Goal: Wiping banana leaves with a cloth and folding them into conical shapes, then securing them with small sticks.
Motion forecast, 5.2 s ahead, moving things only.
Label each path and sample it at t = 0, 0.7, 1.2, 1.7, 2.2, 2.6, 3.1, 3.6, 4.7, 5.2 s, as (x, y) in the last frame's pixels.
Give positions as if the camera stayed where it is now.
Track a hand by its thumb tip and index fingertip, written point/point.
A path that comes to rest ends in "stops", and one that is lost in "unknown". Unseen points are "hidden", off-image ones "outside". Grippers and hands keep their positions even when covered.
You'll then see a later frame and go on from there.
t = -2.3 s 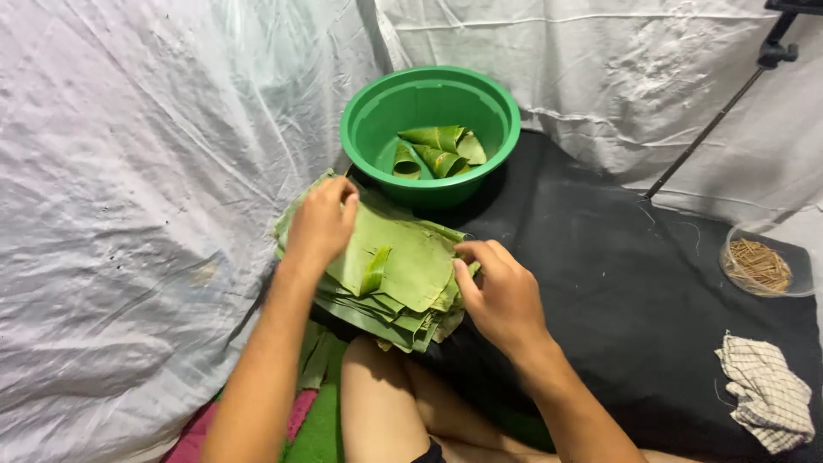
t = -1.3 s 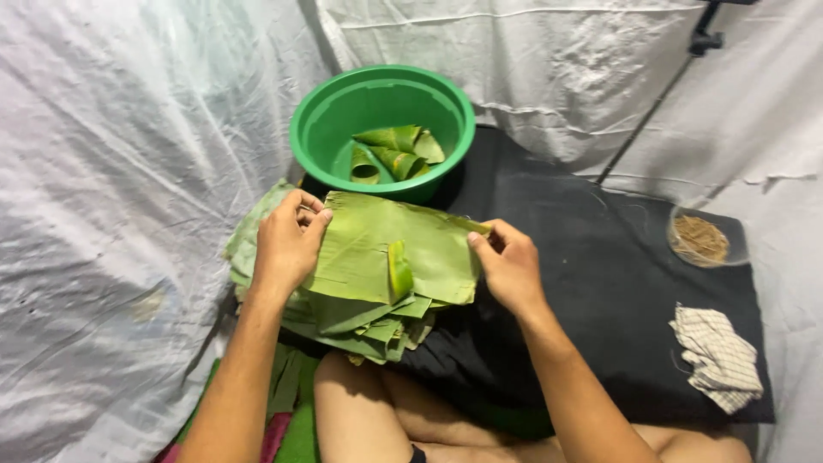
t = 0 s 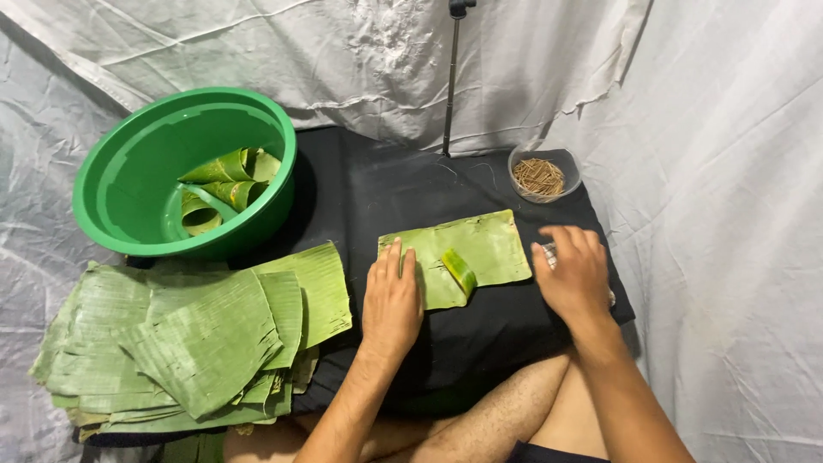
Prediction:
banana leaf piece: (454, 258) (450, 256) (476, 247) (469, 244) (452, 263) stops
white checkered cloth: (550, 256) (556, 256) (391, 224) (410, 235) (504, 221) (472, 195) (391, 263) (472, 245) (400, 272) (487, 256)
left hand: (414, 281)/(410, 249) (372, 272)/(367, 241) (393, 289)/(391, 253) (387, 290)/(388, 253) (387, 291)/(389, 254) (384, 300)/(384, 268) (382, 300)/(382, 273) (380, 298)/(379, 265) (379, 301)/(381, 264) unknown
right hand: (536, 250)/(542, 233) (565, 267)/(557, 252) (406, 231)/(395, 218) (419, 253)/(411, 232) (510, 238)/(506, 219) (486, 221)/(473, 193) (404, 282)/(391, 258) (486, 268)/(474, 241) (415, 297)/(398, 266) (499, 279)/(488, 250)

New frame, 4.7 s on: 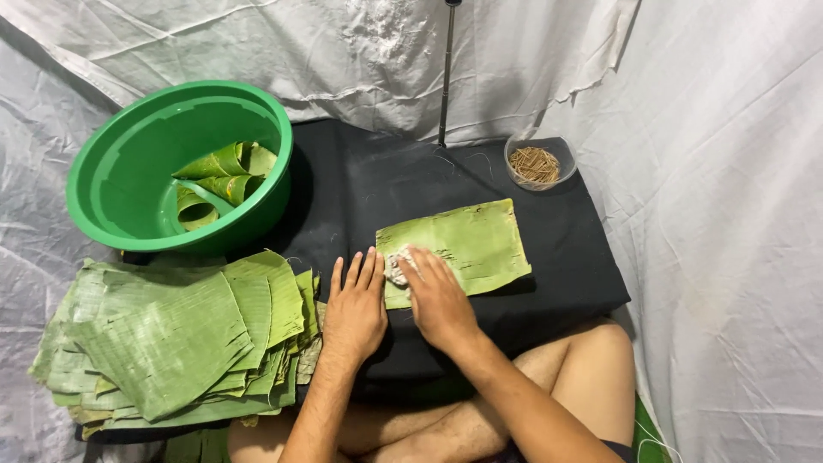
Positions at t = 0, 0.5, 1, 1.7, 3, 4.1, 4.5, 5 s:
white checkered cloth: (400, 265) (486, 247) (501, 217) (398, 276) (381, 297) (543, 273) (582, 234) (608, 253)
right hand: (415, 290)/(398, 259) (498, 270)/(486, 242) (540, 232)/(527, 200) (424, 298)/(405, 272) (409, 320)/(381, 289) (550, 292)/(526, 265) (577, 262)/(565, 229) (523, 227)/(521, 214)

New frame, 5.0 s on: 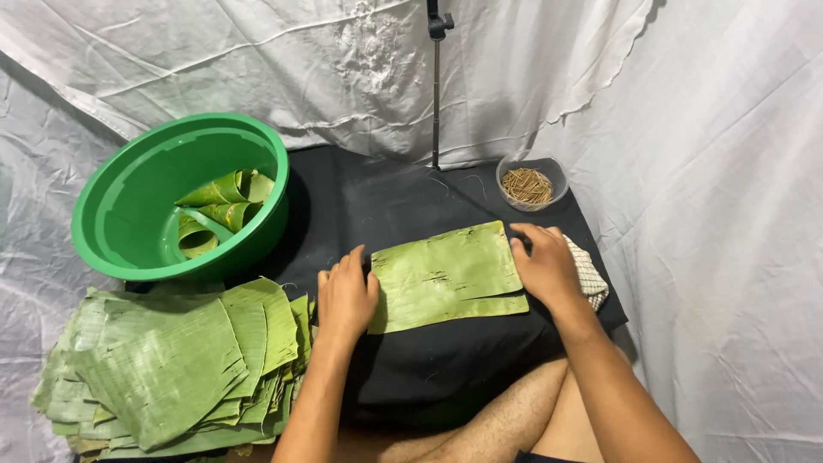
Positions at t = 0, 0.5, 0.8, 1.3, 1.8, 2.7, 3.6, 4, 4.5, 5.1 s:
banana leaf piece: (446, 277) (441, 258) (428, 164) (439, 279) (441, 278) (446, 275) (438, 281) (446, 278) (425, 290) (435, 280)
white checkered cloth: (588, 274) (588, 274) (588, 274) (588, 274) (534, 258) (347, 260) (466, 227) (338, 276) (403, 264) (483, 241)
left hand: (371, 277)/(361, 249) (365, 245)/(366, 245) (353, 205)/(357, 197) (380, 326)/(382, 321) (376, 306)/(370, 279) (377, 308)/(367, 282) (375, 311)/(366, 278) (374, 314)/(368, 284) (374, 311)/(365, 277) (372, 314)/(365, 277)
right hand: (514, 245)/(511, 232) (497, 215)/(492, 208) (519, 185)/(511, 173) (526, 298)/(517, 296) (557, 277)/(545, 258) (388, 282)/(370, 265) (498, 248)/(484, 228) (380, 299)/(366, 277) (445, 287)/(428, 263) (515, 260)/(507, 233)

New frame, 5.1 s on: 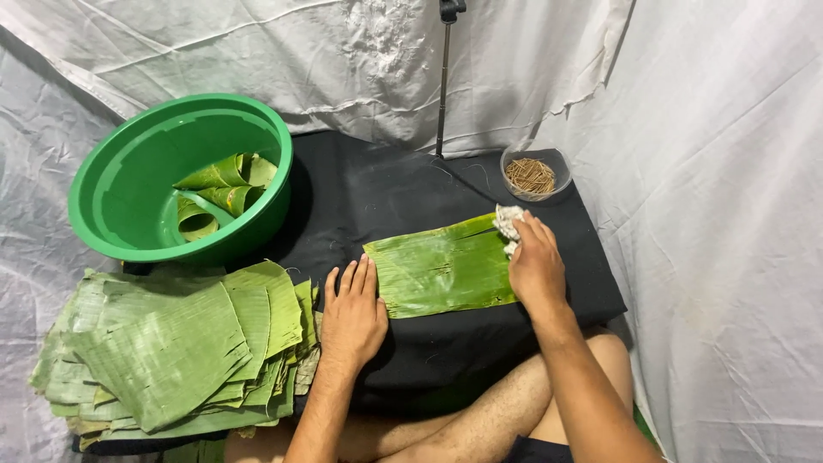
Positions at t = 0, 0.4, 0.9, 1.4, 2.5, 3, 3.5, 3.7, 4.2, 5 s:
banana leaf piece: (442, 268) (451, 264) (423, 277) (439, 268) (431, 268) (440, 267) (448, 266) (447, 269) (454, 266) (457, 271)
white checkered cloth: (508, 225) (373, 267) (433, 257) (502, 244) (454, 273) (510, 263) (550, 238) (548, 237) (573, 249) (573, 249)
left hand: (378, 301)/(371, 264) (380, 301)/(372, 284) (377, 299)/(370, 261) (377, 299)/(372, 262) (378, 298)/(372, 261) (377, 296)/(371, 261) (377, 299)/(370, 261) (376, 302)/(369, 262) (376, 254)/(371, 235) (380, 252)/(379, 245)
right hand: (523, 249)/(515, 222) (393, 299)/(379, 269) (449, 283)/(437, 256) (516, 271)/(508, 243) (470, 300)/(456, 274) (528, 286)/(512, 260) (559, 263)/(552, 237) (557, 260)/(554, 234) (501, 235)/(485, 213) (493, 250)/(490, 236)

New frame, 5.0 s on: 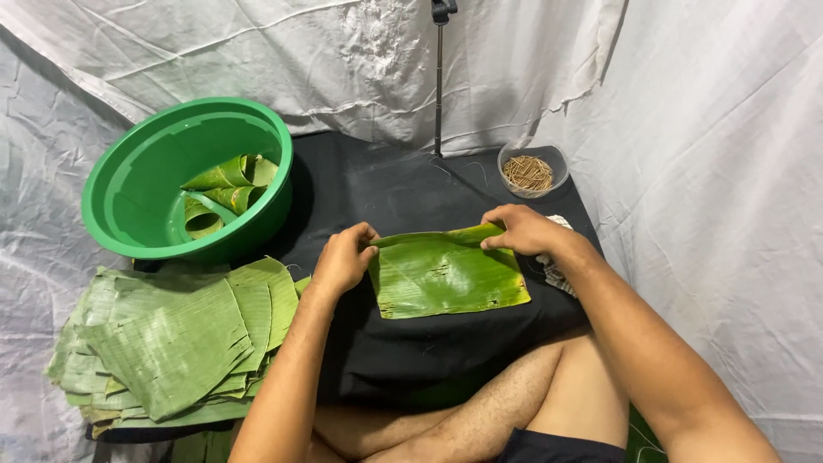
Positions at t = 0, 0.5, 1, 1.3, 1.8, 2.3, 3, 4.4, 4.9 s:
banana leaf piece: (450, 271) (434, 209) (443, 261) (439, 263) (429, 269) (433, 273) (433, 278) (431, 279) (426, 272)
left hand: (374, 253)/(374, 246) (357, 214)/(369, 198) (378, 314)/(390, 302) (369, 315)/(368, 298) (361, 310)/(359, 312) (338, 270)/(345, 265) (412, 264)/(404, 236) (398, 264)/(407, 230) (401, 250)/(404, 228)
right hand: (487, 250)/(484, 236) (504, 187)/(492, 179) (511, 288)/(495, 277) (538, 279)/(496, 272) (391, 238)/(382, 238) (405, 217)/(403, 210) (476, 235)/(475, 217) (445, 235)/(440, 224) (447, 240)/(456, 228)

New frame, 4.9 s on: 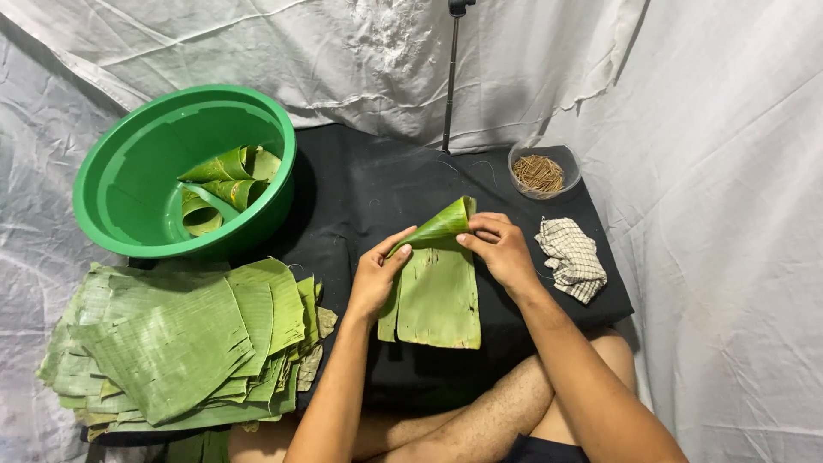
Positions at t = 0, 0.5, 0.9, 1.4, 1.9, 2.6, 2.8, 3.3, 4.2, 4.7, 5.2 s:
banana leaf piece: (435, 273) (436, 263) (432, 267) (451, 265) (453, 264) (433, 265) (443, 258) (442, 242) (429, 225) (439, 235) (430, 234)
left hand: (410, 250)/(413, 227) (389, 241)/(407, 237) (398, 247)/(410, 235) (414, 254)/(424, 232) (404, 250)/(412, 232) (379, 236)/(398, 231) (396, 244)/(411, 237) (390, 235)/(414, 237) (393, 257)/(424, 247) (434, 268)/(435, 255) (446, 262)/(413, 242)
right hand: (458, 241)/(466, 228) (459, 239)/(456, 227) (473, 235)/(467, 217) (476, 241)/(468, 217) (473, 252)/(465, 235) (463, 269)/(446, 246) (469, 245)/(461, 234) (467, 236)/(458, 220) (427, 277)/(435, 254) (455, 261)/(454, 264) (462, 271)/(470, 247)

